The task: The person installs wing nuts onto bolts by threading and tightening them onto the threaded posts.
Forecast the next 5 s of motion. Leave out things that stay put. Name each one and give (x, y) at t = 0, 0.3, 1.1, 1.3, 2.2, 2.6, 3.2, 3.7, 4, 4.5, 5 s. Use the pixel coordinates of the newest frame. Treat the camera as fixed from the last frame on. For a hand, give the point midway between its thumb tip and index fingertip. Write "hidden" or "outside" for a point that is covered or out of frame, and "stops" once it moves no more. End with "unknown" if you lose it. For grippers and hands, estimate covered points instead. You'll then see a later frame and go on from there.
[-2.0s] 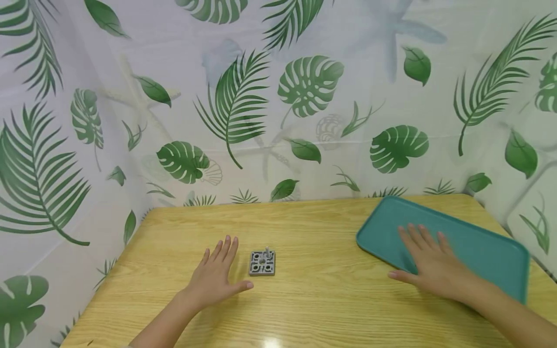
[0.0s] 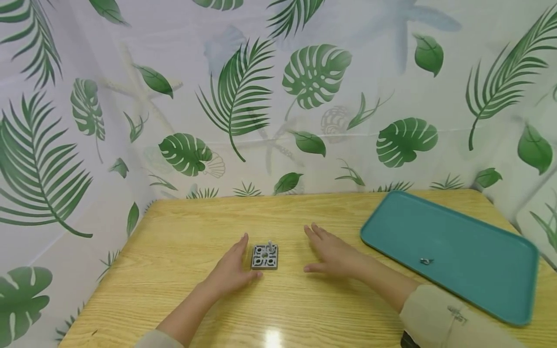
gray square plate with bolt: (265, 256) (265, 256) (265, 256) (266, 255) (269, 257) (274, 257) (284, 259) (291, 261) (296, 262) (304, 267) (314, 271)
left hand: (265, 246) (264, 245) (267, 247) (270, 249) (273, 251) (277, 252) (285, 253) (292, 256) (296, 257) (303, 261) (312, 264)
right hand: (312, 241) (304, 239) (289, 248) (286, 249) (288, 251) (292, 251) (301, 253) (308, 255) (312, 257) (320, 260) (329, 265)

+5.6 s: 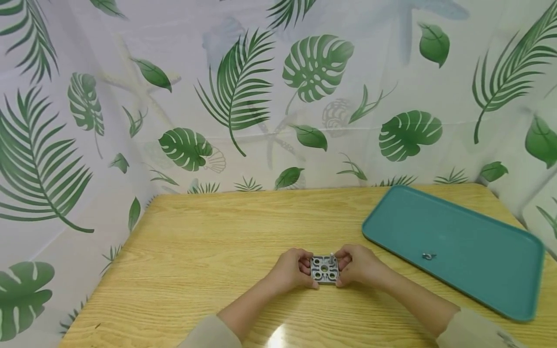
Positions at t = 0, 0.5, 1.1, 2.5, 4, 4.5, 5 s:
gray square plate with bolt: (325, 270) (333, 273) (342, 280) (348, 286) stops
metal wing nut: (429, 255) (429, 255) (429, 255) hidden (427, 256) (424, 252) (416, 247)
left hand: (321, 262) (329, 267) (337, 274) (342, 279) (342, 279) unknown
right hand: (340, 262) (348, 267) (358, 273) (394, 263) (426, 251) (424, 248) (416, 246)

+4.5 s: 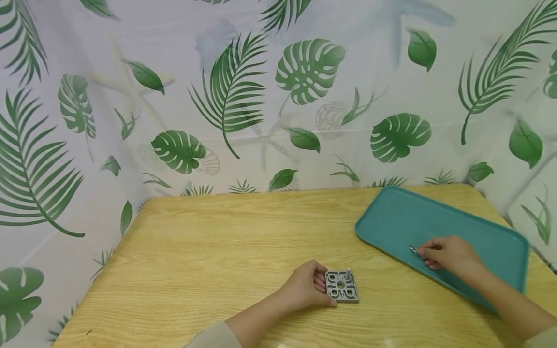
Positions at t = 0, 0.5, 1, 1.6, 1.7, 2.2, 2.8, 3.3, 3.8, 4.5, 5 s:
metal wing nut: (415, 251) (407, 246) (394, 252) (368, 256) (365, 256) (352, 263) (347, 266) stops
right hand: (415, 247) (407, 245) (394, 249) (372, 254) (370, 255) (358, 261) (353, 259) (354, 258) (354, 259) (351, 260) (349, 261)

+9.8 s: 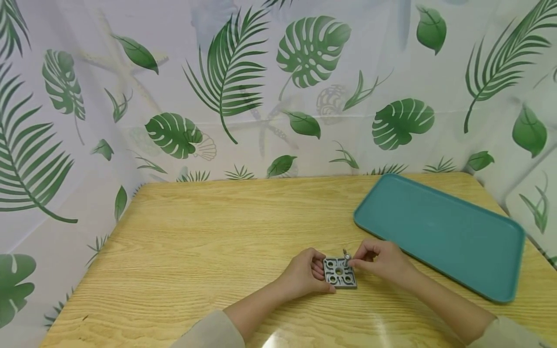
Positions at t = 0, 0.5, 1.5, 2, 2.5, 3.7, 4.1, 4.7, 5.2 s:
right hand: (354, 255) (359, 253) (354, 252) (356, 259) (349, 244) (356, 255) (350, 247) (352, 253) (351, 259)

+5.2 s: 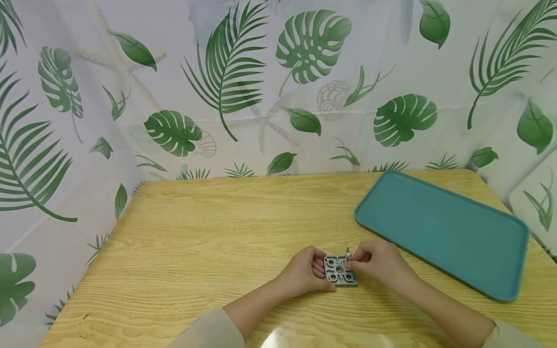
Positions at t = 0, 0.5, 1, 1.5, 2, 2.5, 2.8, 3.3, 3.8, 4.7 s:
right hand: (352, 258) (354, 246) (351, 249) (353, 252) (353, 256) (352, 246) (350, 250) (355, 253) (355, 258) (353, 249)

